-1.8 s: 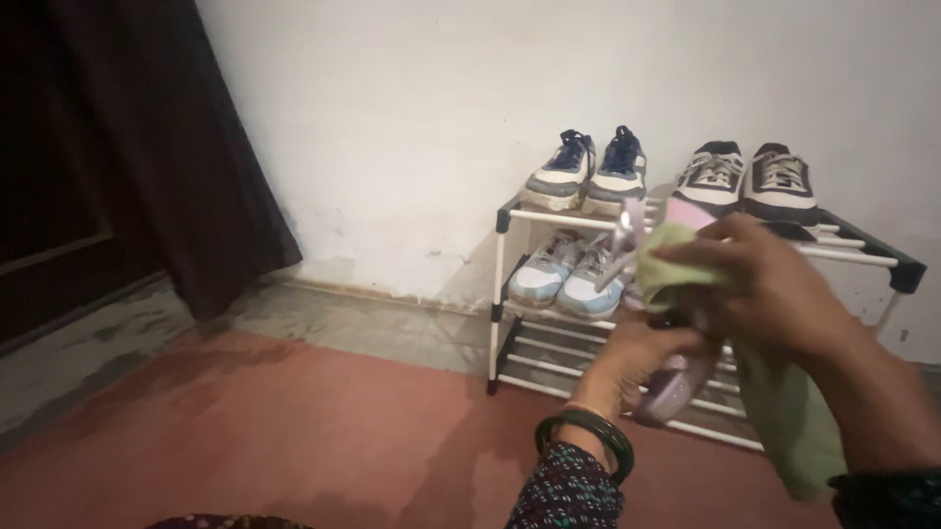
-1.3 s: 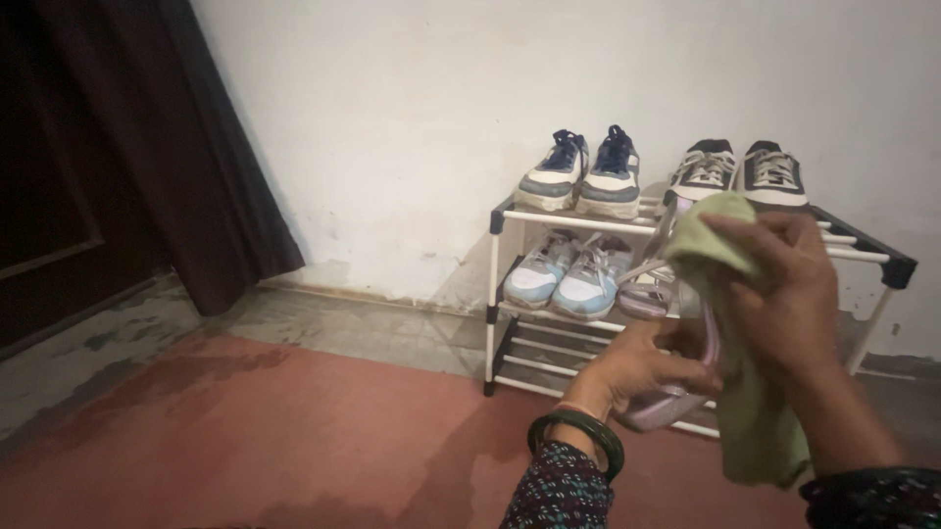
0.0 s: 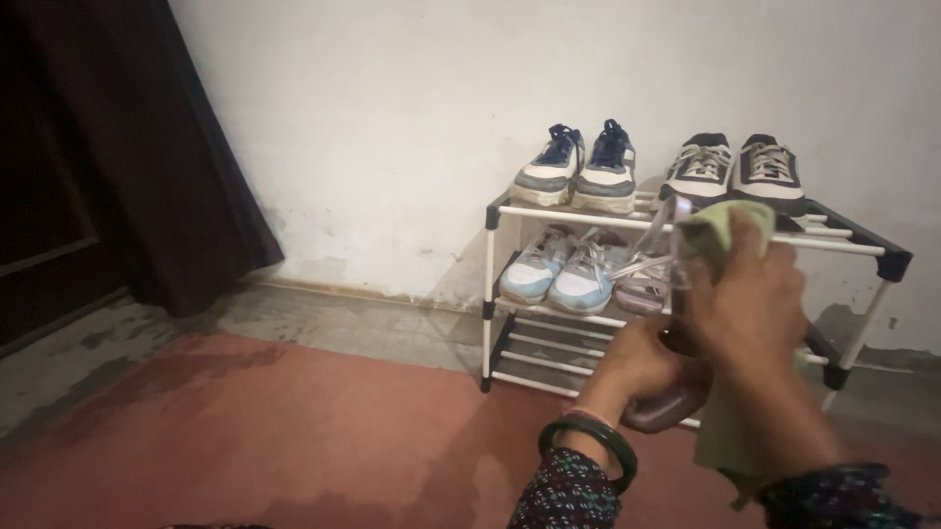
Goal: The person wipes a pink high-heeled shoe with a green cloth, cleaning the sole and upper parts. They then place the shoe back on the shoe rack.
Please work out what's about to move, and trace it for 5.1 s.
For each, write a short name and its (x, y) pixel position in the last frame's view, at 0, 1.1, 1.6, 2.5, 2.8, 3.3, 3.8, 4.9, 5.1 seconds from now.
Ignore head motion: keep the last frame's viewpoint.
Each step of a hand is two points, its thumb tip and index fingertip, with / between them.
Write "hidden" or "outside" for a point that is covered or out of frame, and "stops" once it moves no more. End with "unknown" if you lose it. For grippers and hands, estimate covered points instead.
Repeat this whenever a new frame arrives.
pink high-heeled sandal: (679, 316) (756, 301) (716, 302) (744, 285) (760, 293) (712, 267) (700, 266) (725, 208) (731, 210)
green cloth: (723, 309) (802, 324) (755, 291) (801, 304) (824, 332) (764, 297) (798, 300) (726, 299) (739, 304)
left hand: (709, 372)/(696, 344) (756, 403)/(737, 333) (753, 378)/(695, 333) (770, 389)/(706, 306) (768, 383)/(712, 315) (745, 343)/(702, 315) (748, 350)/(719, 317) (732, 351)/(682, 305) (740, 348)/(694, 302)
right hand: (694, 267)/(740, 216) (840, 230)/(849, 205) (737, 237)/(771, 187) (759, 191)/(794, 150) (805, 200)/(807, 194) (739, 228)/(791, 187) (833, 222)/(867, 206) (690, 278)/(708, 235) (704, 279)/(721, 229)

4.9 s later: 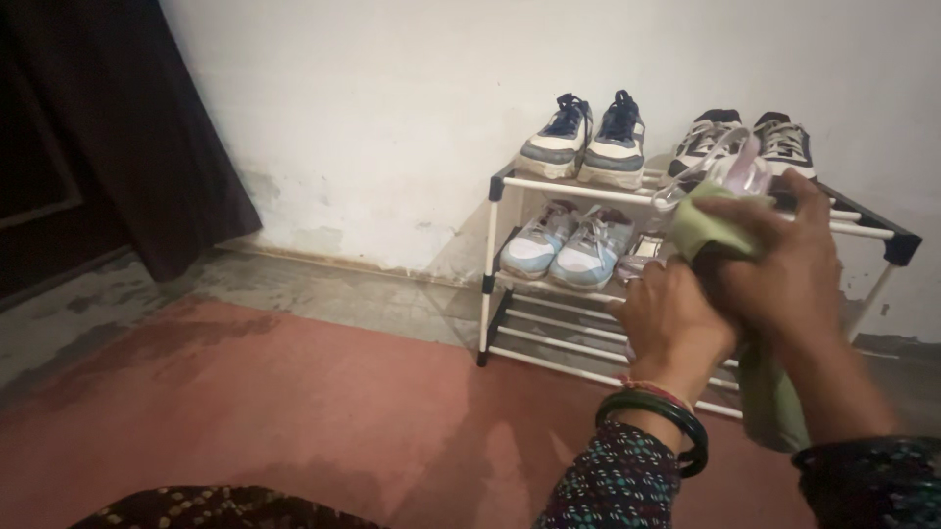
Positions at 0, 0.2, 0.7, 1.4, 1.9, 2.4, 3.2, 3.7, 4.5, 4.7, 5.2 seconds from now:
pink high-heeled sandal: (735, 179) (741, 181) (709, 259) (717, 286) (719, 262) (698, 226) (692, 224) (692, 219) (693, 213) (690, 210) (621, 203)
green cloth: (732, 272) (745, 277) (761, 244) (729, 234) (735, 239) (772, 329) (741, 263) (747, 266) (773, 342) (771, 355) (716, 350)
left hand: (735, 324)/(685, 279) (742, 322)/(696, 276) (701, 268)/(706, 244) (707, 273)/(710, 257) (727, 289)/(706, 235) (701, 283)/(671, 236) (720, 289)/(681, 239) (721, 284)/(691, 235) (645, 228)/(672, 226) (652, 229)/(671, 224) (626, 241)/(625, 224)
right hand: (697, 250)/(716, 207) (710, 252)/(730, 200) (727, 218)/(752, 156) (709, 260)/(713, 214) (728, 252)/(732, 198) (704, 280)/(686, 248) (752, 281)/(708, 251) (755, 282)/(705, 252) (753, 281)/(726, 238) (730, 279)/(709, 237) (695, 246)/(700, 205)

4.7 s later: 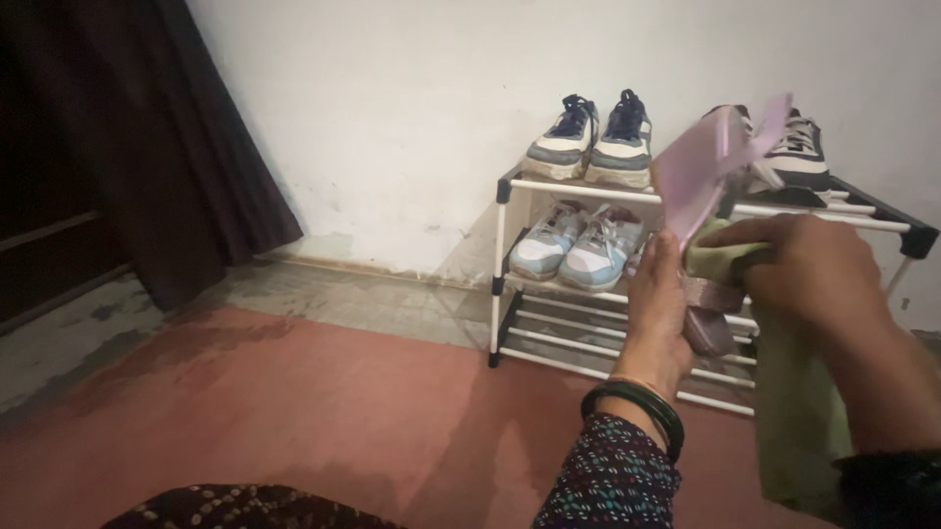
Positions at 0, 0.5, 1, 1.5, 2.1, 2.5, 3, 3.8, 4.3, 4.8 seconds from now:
pink high-heeled sandal: (700, 213) (630, 207) (654, 206) (634, 206) (702, 167) (743, 154) (678, 157) (660, 228) (631, 232) (633, 244)
green cloth: (787, 360) (728, 355) (724, 366) (700, 359) (729, 363) (750, 362) (706, 364) (745, 345) (720, 344) (733, 362)
left hand: (662, 233)/(681, 227) (636, 245)/(635, 227) (651, 240)/(629, 223) (655, 239)/(612, 230) (726, 231)/(630, 198) (755, 229)/(678, 190) (690, 217)/(620, 190) (680, 250)/(675, 237) (688, 256)/(687, 255) (672, 249)/(670, 251)
right hand: (743, 282)/(720, 240) (705, 250)/(709, 208) (737, 264)/(769, 265) (694, 264)/(727, 243) (733, 268)/(726, 266) (764, 281)/(761, 278) (713, 276)/(720, 275) (759, 251)/(761, 226) (733, 252)/(735, 230) (720, 254)/(726, 238)

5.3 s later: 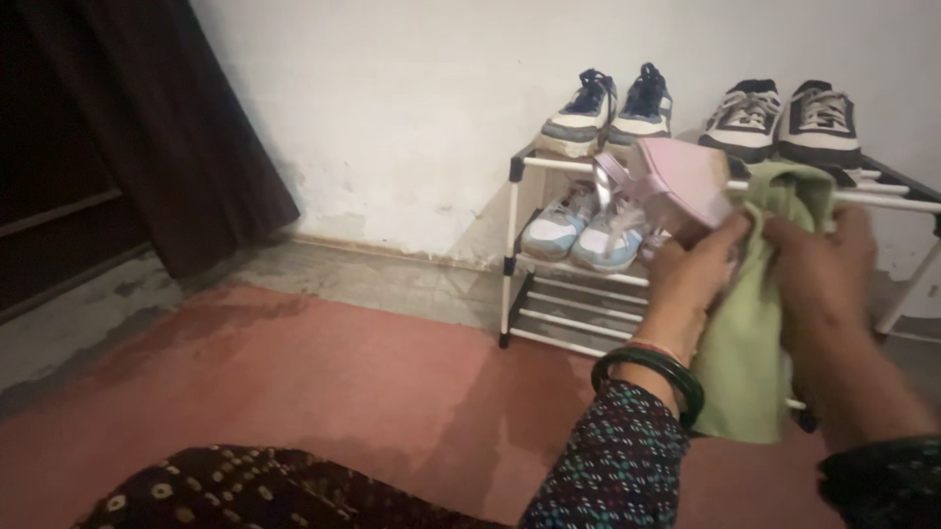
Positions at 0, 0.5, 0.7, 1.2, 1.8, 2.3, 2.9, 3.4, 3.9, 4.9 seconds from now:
pink high-heeled sandal: (684, 198) (737, 222) (741, 219) (725, 221) (695, 257) (766, 264) (786, 271) (720, 321) (745, 290) (734, 298)
green cloth: (750, 309) (748, 341) (757, 336) (754, 336) (748, 290) (836, 260) (867, 274) (752, 247) (818, 232) (784, 215)
left hand: (746, 219)/(733, 231) (759, 244)/(738, 245) (774, 242)/(753, 239) (761, 249)/(726, 249) (740, 276)/(726, 262) (786, 299)/(774, 273) (795, 321)/(780, 291) (744, 309)/(735, 292) (768, 312)/(765, 286) (768, 304)/(756, 279)
right hand: (771, 222)/(802, 204) (785, 244)/(759, 247) (799, 237)/(777, 246) (776, 250)/(756, 256) (728, 217)/(752, 163) (855, 192)/(907, 144) (893, 206)/(935, 144) (755, 232)/(787, 162) (828, 203)/(912, 139) (787, 205)/(856, 135)

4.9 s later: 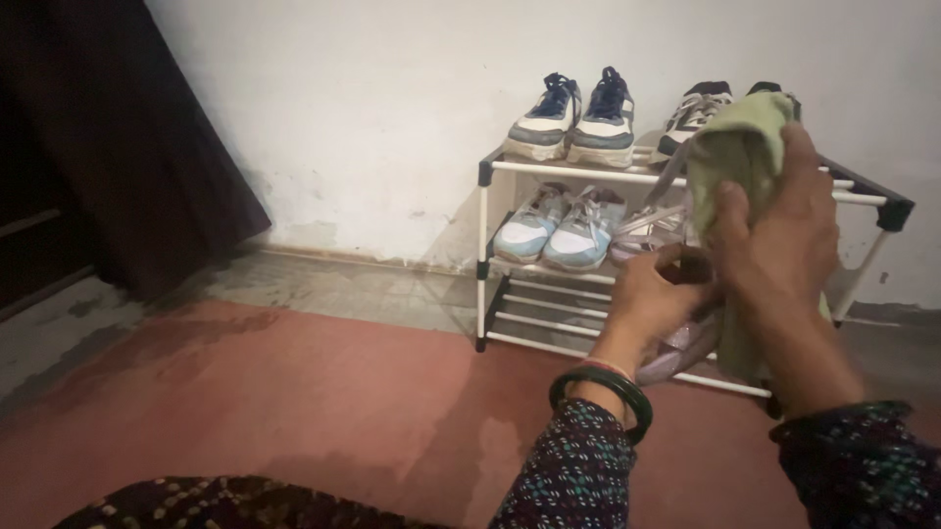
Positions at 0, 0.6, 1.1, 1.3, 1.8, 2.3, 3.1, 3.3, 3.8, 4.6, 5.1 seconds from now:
pink high-heeled sandal: (691, 287) (723, 255) (665, 304) (666, 224) (619, 184) (664, 222) (669, 196) (669, 192) (675, 185) (653, 175) (581, 159)
green cloth: (732, 206) (785, 247) (676, 224) (737, 228) (679, 266) (722, 268) (750, 220) (720, 263) (659, 251) (661, 230) (718, 239)
left hand: (722, 291)/(711, 267) (746, 290)/(738, 263) (680, 263)/(665, 259) (686, 258)/(670, 244) (651, 225)/(638, 210) (638, 183)/(643, 186) (633, 197)/(674, 200) (637, 216)/(662, 213) (631, 232)/(650, 225) (628, 214)/(648, 206) (562, 176)/(579, 166)
right hand: (735, 196)/(793, 129) (795, 176)/(856, 152) (674, 221)/(698, 160) (736, 188)/(785, 135) (674, 200)/(711, 166) (711, 207)/(732, 174) (742, 221)/(735, 159) (709, 266)/(674, 219) (651, 264)/(634, 227) (661, 257)/(665, 208) (717, 173)/(761, 109)

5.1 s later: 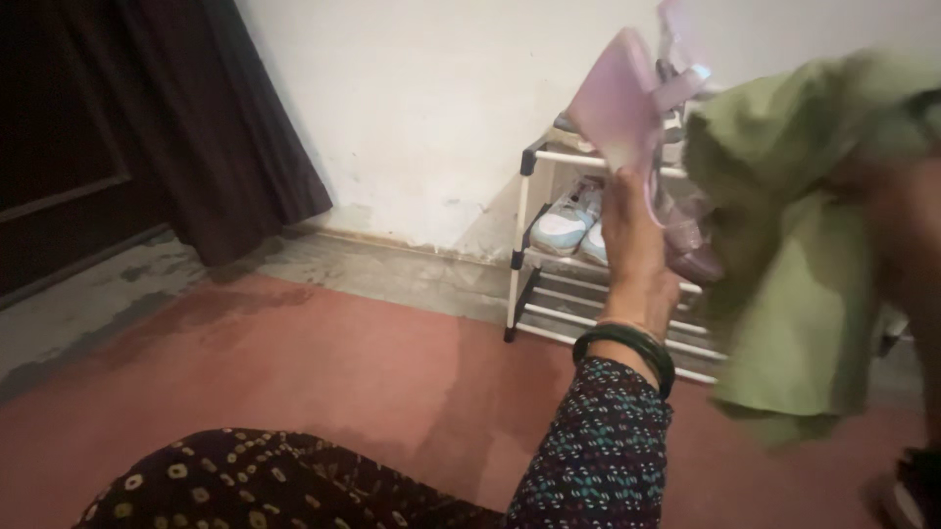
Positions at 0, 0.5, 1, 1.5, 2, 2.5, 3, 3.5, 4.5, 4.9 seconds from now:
pink high-heeled sandal: (641, 154) (628, 176) (686, 174) (663, 172) (656, 171) (717, 208) (721, 190) (778, 210) (799, 242) hidden
green cloth: (787, 242) (776, 293) (754, 330) (719, 335) (719, 341) (828, 294) (814, 277) (805, 303) (850, 321) (801, 277)
left hand: (621, 171)/(637, 163) (612, 198)/(614, 185) (684, 205)/(666, 191) (658, 208)/(644, 194) (643, 207)/(650, 194) (719, 229)/(695, 221) (769, 284)/(688, 235) (767, 292)/(714, 238) (787, 311)/(749, 238) (774, 286)/(730, 233)
right hand: (791, 174)/(846, 108) (781, 211)/(811, 176) (764, 252)/(795, 239) (742, 254)/(738, 246) (746, 258)/(734, 244) (877, 235)/outside (743, 256)/(748, 179) (771, 254)/(759, 182) (850, 218)/(915, 153) (787, 194)/(815, 150)

